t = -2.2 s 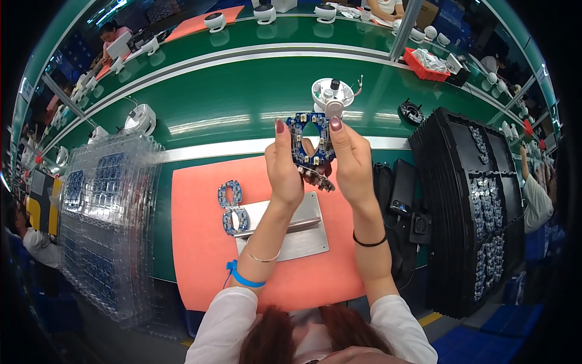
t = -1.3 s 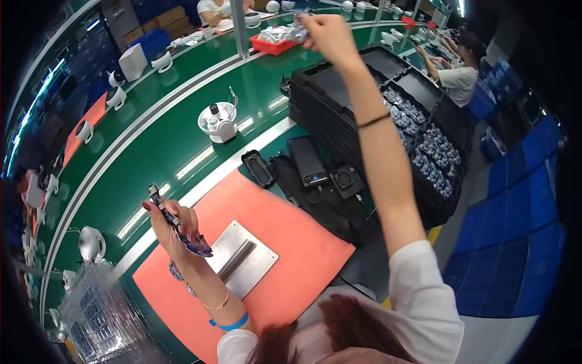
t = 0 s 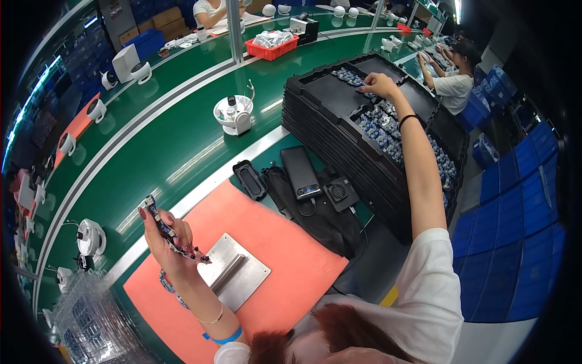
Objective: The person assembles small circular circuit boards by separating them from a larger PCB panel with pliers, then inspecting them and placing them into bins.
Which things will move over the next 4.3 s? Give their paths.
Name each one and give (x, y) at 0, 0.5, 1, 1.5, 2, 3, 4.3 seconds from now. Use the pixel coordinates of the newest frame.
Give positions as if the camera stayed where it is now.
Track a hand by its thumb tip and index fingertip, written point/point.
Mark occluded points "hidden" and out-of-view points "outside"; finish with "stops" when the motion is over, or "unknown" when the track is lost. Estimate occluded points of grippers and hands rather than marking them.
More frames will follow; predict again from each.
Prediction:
blue ring-shaped circuit board: (159, 219) (159, 219) (158, 222) (166, 215) (224, 207) (350, 77) hidden
blue ring-shaped circuit board: (191, 254) (190, 253) (189, 255) (201, 249) (246, 256) (211, 238) (208, 217)
left hand: (140, 213)/(165, 222) (135, 213)/(166, 224) (139, 213)/(166, 225) (146, 213)/(174, 217) (212, 208)/(234, 219) (175, 203)/(194, 207) (176, 207)/(184, 200)
right hand: (362, 90)/(368, 83) (359, 88)/(363, 81) (342, 81)/(333, 78) (291, 98)/(287, 98) (215, 221)/(204, 207) (350, 67)/(352, 67) (296, 75)/(299, 75)

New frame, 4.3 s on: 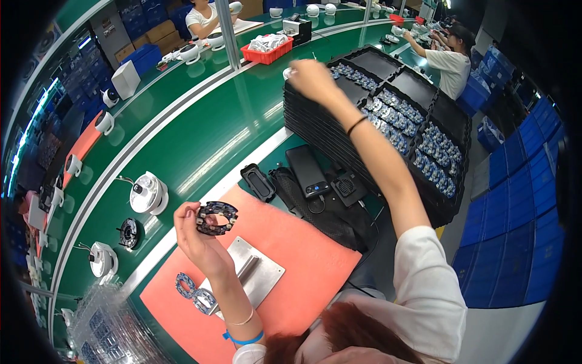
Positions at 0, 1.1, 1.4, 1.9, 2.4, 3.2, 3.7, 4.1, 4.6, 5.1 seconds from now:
blue ring-shaped circuit board: (216, 218) (180, 239) (162, 229) (149, 211) (136, 244) (146, 220) (320, 18) (352, 80) (341, 76) (343, 77)
blue ring-shaped circuit board: hidden (165, 275) (157, 262) (158, 248) (145, 256) (140, 238) (318, 20) (351, 82) (340, 78) (343, 79)
left hand: (185, 212)/(193, 205) (139, 267)/(164, 268) (134, 262)/(145, 250) (145, 249)/(137, 244) (137, 261)/(134, 250) (150, 246)/(136, 241) (164, 230)/(156, 217) (162, 231)/(157, 221) (158, 229)/(155, 220) (155, 236)/(153, 227)
right hand: (292, 74)/(294, 74) (158, 207)/(166, 236) (158, 217)/(159, 218) (153, 211)/(159, 186) (145, 246)/(142, 231) (156, 228)/(151, 217) (329, 19)/(326, 23) (348, 74)/(356, 75) (341, 74)/(345, 78) (347, 74)/(354, 76)

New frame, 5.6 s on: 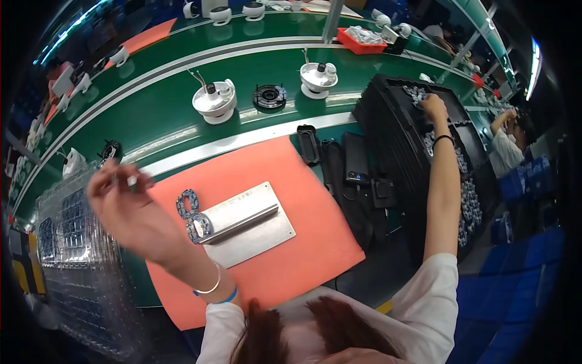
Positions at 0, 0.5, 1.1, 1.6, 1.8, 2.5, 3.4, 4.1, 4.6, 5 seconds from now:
blue ring-shaped circuit board: (187, 203) (187, 203) (159, 197) (250, 152) (267, 129) (233, 127) (321, 100) (435, 108) (429, 113) (427, 109)
blue ring-shaped circuit board: (199, 227) (199, 227) (199, 227) (253, 182) hidden hidden (239, 168) (223, 166) (227, 162) (228, 163)
blue ring-shaped circuit board: hidden hidden hidden hidden hidden hidden (238, 104) (200, 106) (207, 104) (211, 103)
left hand: (108, 189)/(104, 173) (62, 257)/(56, 243) (164, 202)/(146, 201) (263, 116)/(252, 112) (294, 110)/(296, 117) (222, 93)/(257, 112) (217, 82)/(244, 114) (178, 97)/(212, 103) (187, 91)/(216, 101) (188, 90)/(217, 101)
right hand: (422, 102)/(427, 101) (428, 100)/(434, 102) (245, 113)/(237, 104) (306, 119)/(293, 119) (339, 108)/(331, 108) (300, 85)/(294, 97) (360, 61)/(341, 77) (437, 96)/(435, 103) (436, 103)/(435, 107) (437, 102)/(435, 105)

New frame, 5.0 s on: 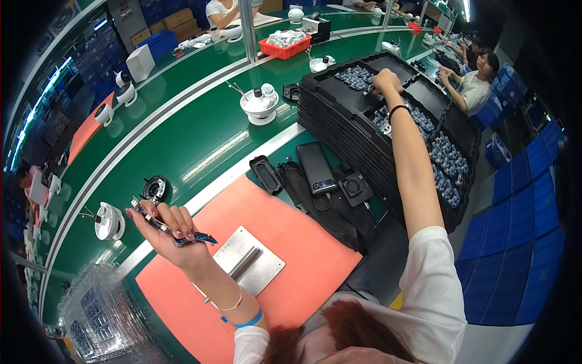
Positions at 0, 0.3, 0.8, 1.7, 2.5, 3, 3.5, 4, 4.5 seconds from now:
blue ring-shaped circuit board: (196, 239) (196, 241) (196, 241) (190, 239) (197, 233) (199, 235) (226, 240) (199, 203) (177, 208)
blue ring-shaped circuit board: (150, 217) (149, 218) (149, 222) (145, 222) (154, 215) (155, 217) (184, 220) (163, 239) (170, 229)
left hand: (129, 213)/(153, 213) (129, 214)/(154, 215) (129, 216)/(153, 217) (125, 217)/(146, 216) (133, 211)/(155, 210) (134, 213)/(156, 211) (155, 215)/(186, 216) (138, 248)/(160, 227) (169, 230)/(168, 213)
right hand: (376, 80)/(376, 83) (377, 85)/(377, 86) (376, 58)/(375, 64) (369, 58)/(377, 70) (377, 76)/(374, 73) (376, 74)/(376, 72) (267, 219)/(255, 195) (217, 224)/(212, 214) (201, 221)/(201, 208)

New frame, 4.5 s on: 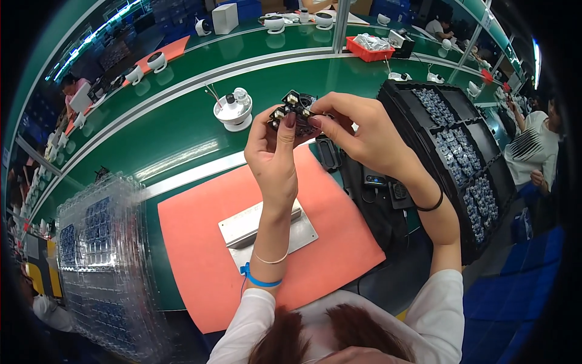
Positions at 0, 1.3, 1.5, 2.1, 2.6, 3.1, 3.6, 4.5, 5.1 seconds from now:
blue ring-shaped circuit board: (298, 106) (389, 43) (417, 69) (402, 93) hidden hidden hidden (403, 96) (403, 96)
blue ring-shaped circuit board: (285, 119) (386, 45) (414, 71) (400, 95) hidden hidden hidden (402, 97) (402, 97)
blue six-ring PCB panel: (68, 244) (68, 244) (68, 244) (68, 244) (68, 244) (68, 244) (66, 238) (51, 224) (41, 213)
left hand: (288, 116)/(287, 107) (360, 111)/(348, 93) (351, 109)/(347, 98) (313, 106)/(315, 100) (211, 320)/(215, 311) (70, 281)/(67, 273) (64, 256)/(63, 257) (50, 232)/(49, 227) (17, 222)/(17, 206)
right hand: (319, 121)/(321, 113) (435, 51)/(432, 49) (437, 68)/(436, 69) (416, 88)/(420, 89) (347, 70)/(338, 70) (217, 354)/(215, 352) (193, 328)/(198, 326) (403, 215)/(396, 219) (512, 174)/(504, 175)

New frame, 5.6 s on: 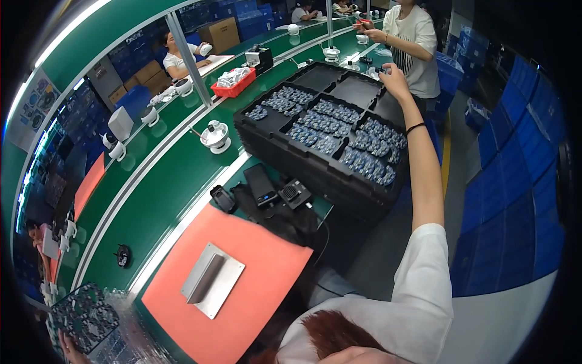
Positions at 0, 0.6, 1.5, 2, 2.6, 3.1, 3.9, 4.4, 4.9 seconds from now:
blue six-ring PCB panel: (114, 343) (178, 323) (188, 324) stops
white round camera housing: (216, 136) (216, 136) (185, 163) (120, 271) (114, 296) (99, 276) (156, 191) (161, 186) (166, 180)
small lens module with black ribbon cable: (383, 70) (372, 43) (214, 140) (153, 200) (150, 224) (160, 191) (171, 174) (177, 168) (183, 161)
right hand: (377, 73)/(383, 64) (371, 49)/(370, 36) (205, 135)/(208, 134) (160, 210)/(157, 209) (155, 229)/(152, 227) (170, 184)/(169, 181) (184, 174)/(184, 175) (185, 172)/(186, 172) (190, 164)/(191, 166)

